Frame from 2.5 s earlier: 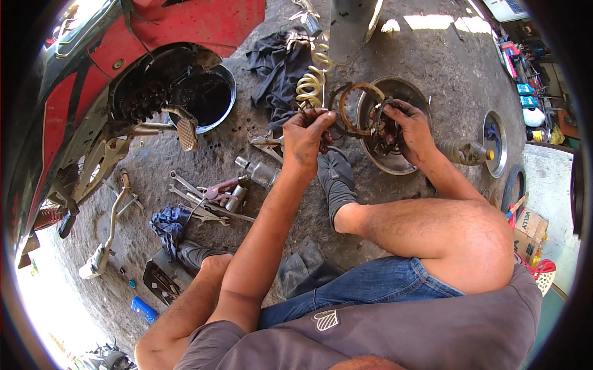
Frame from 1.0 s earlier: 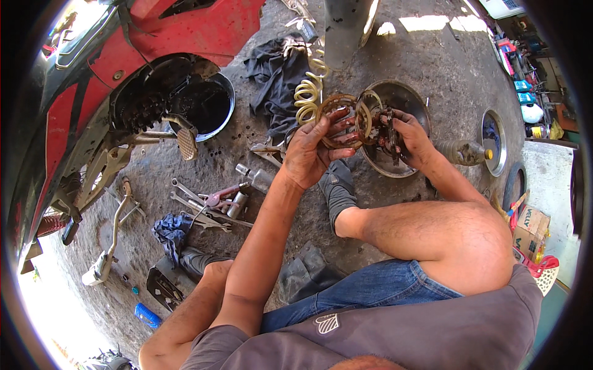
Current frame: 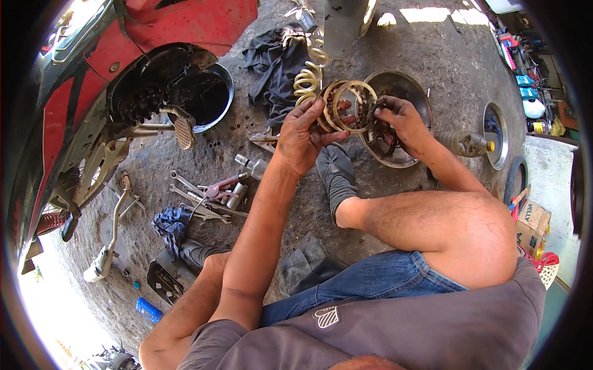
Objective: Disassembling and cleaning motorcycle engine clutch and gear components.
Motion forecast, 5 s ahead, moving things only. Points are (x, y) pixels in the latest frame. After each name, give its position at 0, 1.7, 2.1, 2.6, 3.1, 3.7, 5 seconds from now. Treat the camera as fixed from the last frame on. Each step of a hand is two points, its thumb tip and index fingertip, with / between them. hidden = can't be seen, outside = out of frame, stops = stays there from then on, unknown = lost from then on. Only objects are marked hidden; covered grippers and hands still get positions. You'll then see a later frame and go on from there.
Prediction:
stack of clutch friction plates: (347, 107) (366, 118) (375, 113) (360, 86) (312, 102) (290, 107) (251, 107)
round splined clutch hub: (385, 128) (392, 124) (395, 126) (409, 125) stops
thin dark steel clutch rings: hidden hidden hidden (354, 118) (354, 118) (354, 118) (327, 119)
left hand: (319, 100)/(335, 97) (326, 108)/(335, 103) (360, 118)/(353, 105) (358, 93)/(344, 77) (314, 107)/(299, 96) (283, 109)/(270, 95) (247, 110)/(237, 101)
right hand: (375, 109)/(370, 109) (395, 107)/(390, 101) (382, 100)/(378, 97) (385, 79)/(379, 73) (369, 146)/(373, 141) (396, 115)/(394, 115) (330, 112)/(323, 109)

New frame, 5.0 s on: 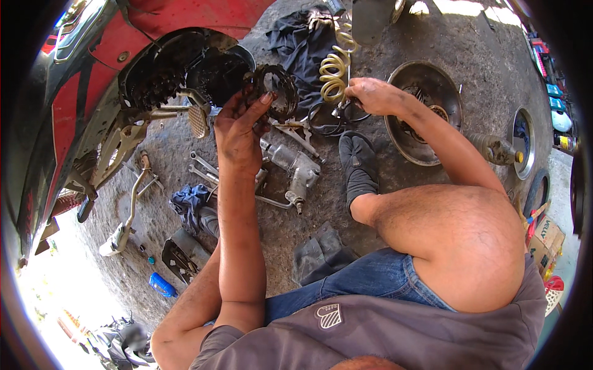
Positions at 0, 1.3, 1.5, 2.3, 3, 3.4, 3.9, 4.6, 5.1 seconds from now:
stack of clutch friction plates: (271, 93) (282, 92) (289, 93) (295, 90) (280, 92) (272, 100) (269, 117) (275, 111) (278, 107)
thin dark steel clutch rings: (353, 108) (302, 61) stops
left hand: (266, 97)/(257, 87) (272, 98)/(261, 83) (279, 99)/(270, 80) (286, 92)/(274, 79) (277, 96)/(266, 86) (279, 105)/(270, 94) (284, 121)/(274, 109) (287, 118)/(281, 109) (284, 117)/(279, 104)
right hand: (357, 101)/(350, 96) (418, 99)/(417, 92) (436, 112)/(437, 105) (438, 137)/(442, 132) (426, 99)/(422, 100) (343, 70)/(344, 73) (323, 63)/(323, 65) (350, 77)/(349, 75) (368, 69)/(363, 61)

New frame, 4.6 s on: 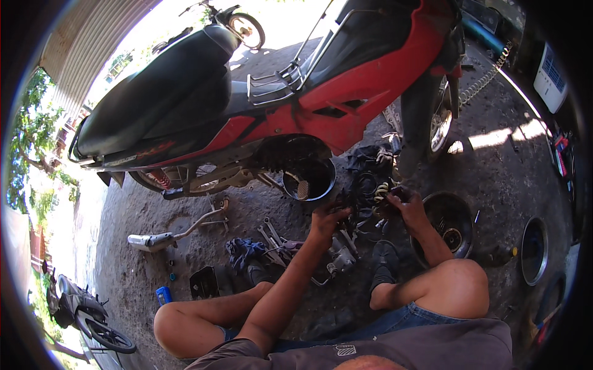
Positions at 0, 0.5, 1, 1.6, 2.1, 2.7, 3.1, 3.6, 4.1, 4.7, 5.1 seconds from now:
stack of clutch friction plates: (343, 205) (345, 203) (342, 205) (344, 209) (351, 209) (358, 207) stops
round splined clutch hub: (451, 239) (451, 239) (451, 239) (451, 239) (451, 239) (451, 239) (451, 239) (451, 237) (464, 233) (464, 232) (461, 222)
right hand: (390, 195)/(390, 194) (396, 186)/(395, 183) (399, 184)/(399, 180) (379, 189)/(378, 192) (417, 218)/(414, 219) (468, 243)/(469, 240) (465, 242)/(465, 236) (453, 247)/(461, 236) (458, 244)/(471, 233) (459, 243)/(480, 228) (456, 239)/(477, 220)

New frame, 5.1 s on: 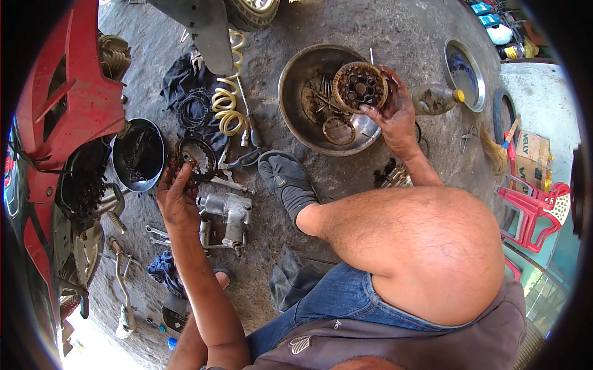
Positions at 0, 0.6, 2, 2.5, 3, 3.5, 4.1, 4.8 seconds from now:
stack of clutch friction plates: (195, 160) (195, 160) (194, 161) (192, 162) (192, 162) (192, 162) (185, 163) (171, 165)
round splined clutch hub: (360, 88) (364, 80) (371, 75) (366, 73) (379, 72) (381, 120) (377, 131) (394, 121)
large steel basin: (331, 100) (331, 100) (331, 100) (331, 100) (331, 100) (331, 100) (332, 100) (339, 80)
left hand: (185, 167)/(179, 158) (186, 167)/(180, 158) (186, 167)/(177, 160) (184, 167)/(175, 160) (183, 169)/(177, 161) (182, 169)/(176, 158) (176, 168)/(169, 158) (164, 171)/(158, 163)
right hand: (363, 110)/(385, 69) (366, 104)/(394, 62) (376, 91)/(398, 62) (376, 95)/(399, 59) (394, 88)/(407, 62) (391, 114)/(399, 105) (380, 114)/(380, 118) (399, 101)/(399, 102)

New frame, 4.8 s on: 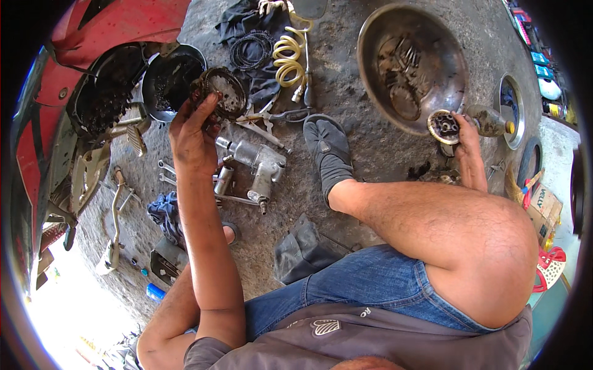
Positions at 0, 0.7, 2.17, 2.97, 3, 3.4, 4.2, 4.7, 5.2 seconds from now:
stack of clutch friction plates: (220, 94) (207, 92) stops
round splined clutch hub: (445, 127) (446, 131) (424, 107) (425, 99) (425, 99) (423, 100) (409, 123) (407, 115) (407, 115)
large steel basin: (411, 69) (419, 67) (383, 96) stops
single brown clutch ring: (404, 102) (404, 102) (404, 102) (404, 102) (404, 102) (404, 102) (404, 102) (388, 137) (382, 136)
left hand: (210, 98)/(204, 89) (196, 100)/(188, 91) (200, 93)/(192, 84) (199, 95)/(193, 86) stops
right hand: (453, 111)/(452, 111) (456, 118)/(454, 117) (429, 106)/(430, 103) (439, 100)/(437, 93) (439, 100)/(437, 93) (438, 102)/(436, 95) (418, 116)/(418, 111) (387, 149)/(391, 142) (400, 130)/(400, 121)

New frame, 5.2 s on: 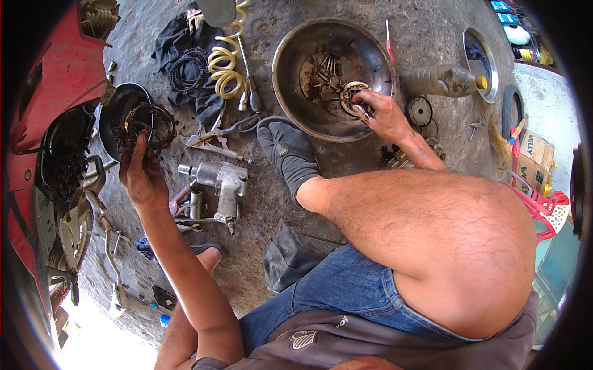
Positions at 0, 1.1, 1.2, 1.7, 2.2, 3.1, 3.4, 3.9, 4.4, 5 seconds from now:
right hand: (358, 112)/(357, 102) (332, 102)/(334, 87) (340, 90)/(345, 79) (342, 65)/(350, 65) (352, 50)/(355, 53) (338, 72)/(344, 66) (320, 104)/(319, 91) (339, 77)/(343, 62) (339, 109)/(333, 99) (352, 87)/(351, 78)

